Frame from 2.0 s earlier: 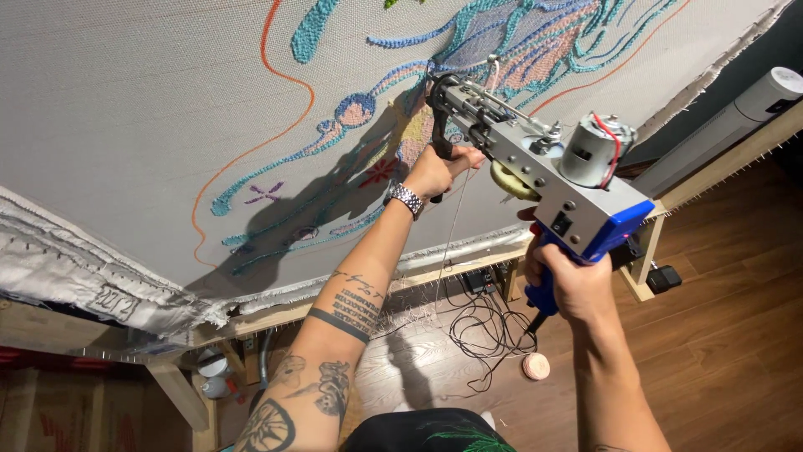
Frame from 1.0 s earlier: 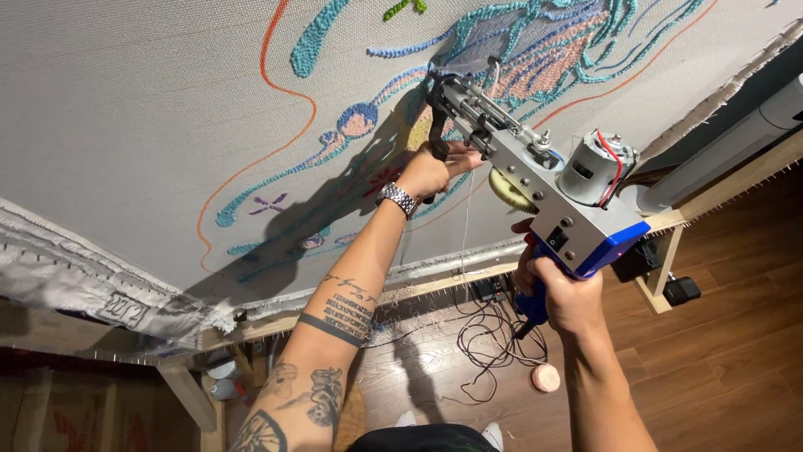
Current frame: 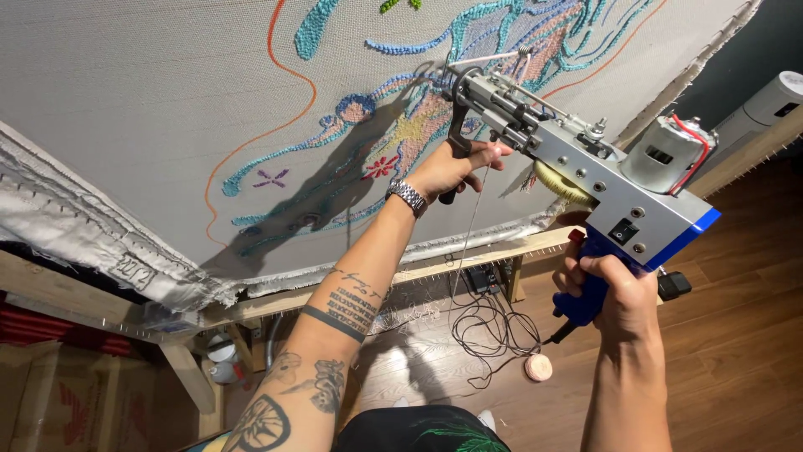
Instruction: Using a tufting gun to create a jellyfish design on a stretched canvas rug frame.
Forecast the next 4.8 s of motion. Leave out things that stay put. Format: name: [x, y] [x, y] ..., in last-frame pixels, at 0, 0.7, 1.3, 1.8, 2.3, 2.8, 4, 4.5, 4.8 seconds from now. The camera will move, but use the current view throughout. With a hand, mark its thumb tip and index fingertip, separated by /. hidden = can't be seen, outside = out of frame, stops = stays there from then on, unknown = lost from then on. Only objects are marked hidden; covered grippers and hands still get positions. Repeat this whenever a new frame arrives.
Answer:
silver and blue tufting gun: [595, 178] [612, 181] [646, 173] [659, 195] [663, 201] [651, 198] [614, 207] [600, 201] [595, 192]
left hand: [496, 149]/[507, 154] [508, 153]/[504, 136] [536, 138]/[538, 144] [446, 106]/[444, 111] [430, 83]/[428, 88] [445, 134]/[445, 128] [516, 173]/[526, 180] [508, 186]/[511, 195] [514, 182]/[503, 190]
right hand: [590, 263]/[583, 225] [607, 275]/[600, 242] [632, 276]/[608, 215] [646, 292]/[626, 235] [651, 303]/[630, 248] [646, 301]/[633, 252] [629, 295]/[606, 263] [610, 285]/[588, 249] [602, 279]/[581, 240]

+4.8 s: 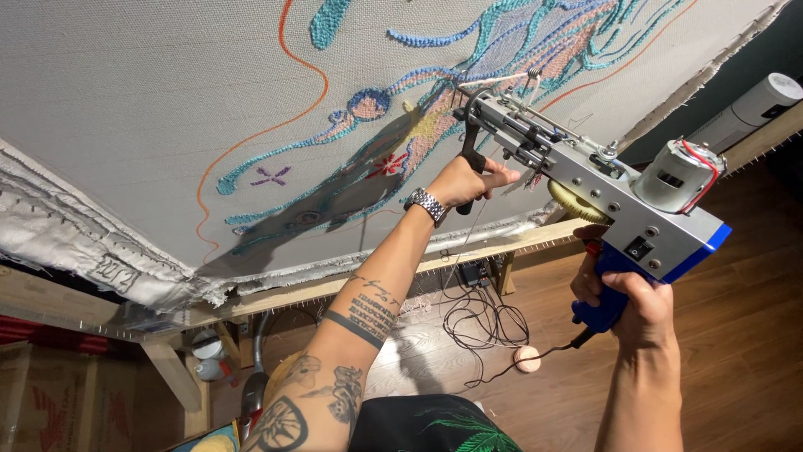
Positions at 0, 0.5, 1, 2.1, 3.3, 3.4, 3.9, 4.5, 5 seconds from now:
silver and blue tufting gun: [600, 191] [594, 187] [575, 171] [540, 169] [613, 186] [624, 188] [659, 201] [643, 196] [635, 200]
left hand: [516, 179]/[504, 187] [514, 176]/[501, 184] [499, 145]/[497, 150] [472, 135]/[466, 135] [520, 155]/[519, 170] [519, 152]/[523, 149] [441, 71]/[447, 81] [451, 123]/[452, 123] [450, 81]/[444, 90]
right hand: [608, 279]/[586, 239] [606, 277]/[583, 237] [577, 255]/[564, 228] [534, 236]/[525, 218] [616, 282]/[604, 236] [628, 287]/[616, 239] [652, 304]/[637, 252] [641, 296]/[632, 252] [636, 295]/[628, 258]

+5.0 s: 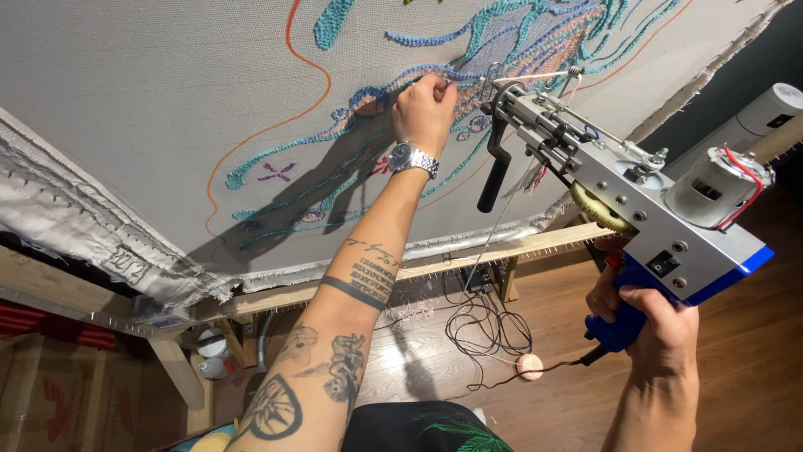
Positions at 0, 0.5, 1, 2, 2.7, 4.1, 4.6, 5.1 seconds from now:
silver and blue tufting gun: [627, 198] [618, 198] [596, 187] [571, 166] [548, 169] [621, 191] [674, 197] [681, 215]
left hand: [451, 86]/[444, 95] [455, 157]/[460, 146] [506, 172]/[513, 181] [503, 154]/[499, 158] [492, 142]/[487, 140] [526, 170]/[534, 172] [520, 164]/[519, 142] [446, 86]/[441, 82]
right hand: [628, 290]/[621, 255] [625, 290]/[612, 252] [606, 276]/[590, 231] [572, 240]/[566, 224] [543, 234]/[538, 218] [631, 278]/[612, 247] [673, 301]/[663, 248] [680, 321]/[668, 267]

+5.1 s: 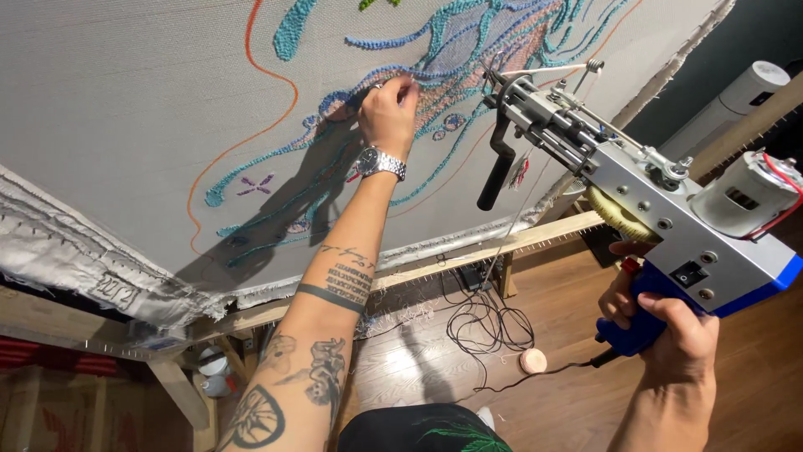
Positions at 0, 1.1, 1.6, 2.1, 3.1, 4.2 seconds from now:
silver and blue tufting gun: [645, 198] [594, 210] [587, 204] [591, 198] stops
left hand: [414, 88]/[409, 84] [491, 180]/[498, 186] [482, 187]/[495, 185] [484, 184]/[492, 180] [488, 188]/[499, 186] [493, 190]/[499, 192]
right hand: [651, 304]/[638, 251] [592, 288]/[582, 252] [595, 283]/[576, 262] [596, 278]/[574, 246] [603, 283]/[576, 246] [609, 280]/[578, 249]

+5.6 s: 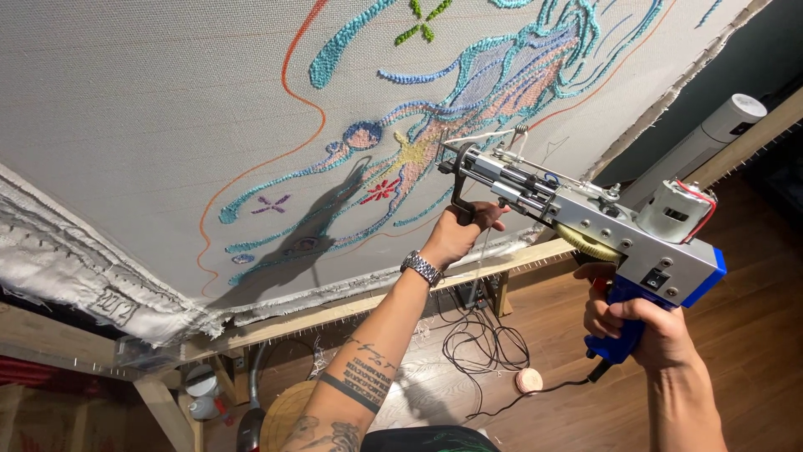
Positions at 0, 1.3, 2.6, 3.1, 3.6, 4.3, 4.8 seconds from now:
silver and blue tufting gun: [600, 226] [579, 210] [517, 193] [523, 195] [535, 193] [605, 213] [656, 223]
left hand: [497, 213]/[504, 212] [499, 194]/[499, 197] [464, 169]/[454, 163] [457, 161]/[452, 157] [475, 165]/[470, 163] [513, 189]/[518, 194] [438, 127]/[424, 127]
right hand: [616, 312]/[584, 273] [590, 290]/[569, 253] [521, 271]/[525, 258] [516, 259]/[515, 249] [525, 263]/[527, 250] [623, 304]/[605, 270] [655, 319]/[647, 276]

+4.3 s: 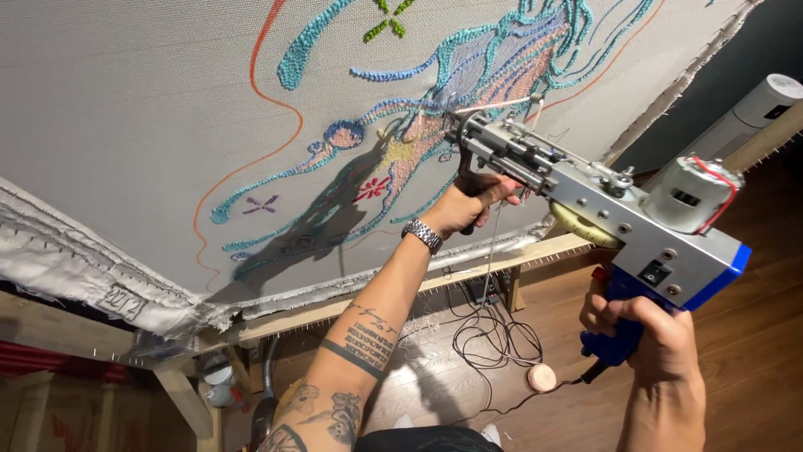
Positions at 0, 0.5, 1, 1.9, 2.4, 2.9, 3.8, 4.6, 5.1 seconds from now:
silver and blue tufting gun: [605, 211] [658, 222] [652, 235] [597, 226] [598, 224] [602, 217] [566, 212] [549, 203] [518, 201]
left hand: [508, 185]/[516, 190] [429, 121]/[415, 121] [413, 128]/[416, 131] [494, 199]/[499, 208] [491, 203]/[495, 216] [495, 209]/[503, 213] [482, 184]/[481, 188] [475, 173]/[472, 187] [455, 162]/[453, 166]
right hand: [621, 309]/[604, 272] [653, 326]/[647, 280] [653, 340]/[642, 295] [612, 307]/[591, 276] [613, 315]/[582, 276] [624, 311]/[594, 280] [549, 278]/[555, 278] [541, 268]/[544, 268] [507, 263]/[508, 262]

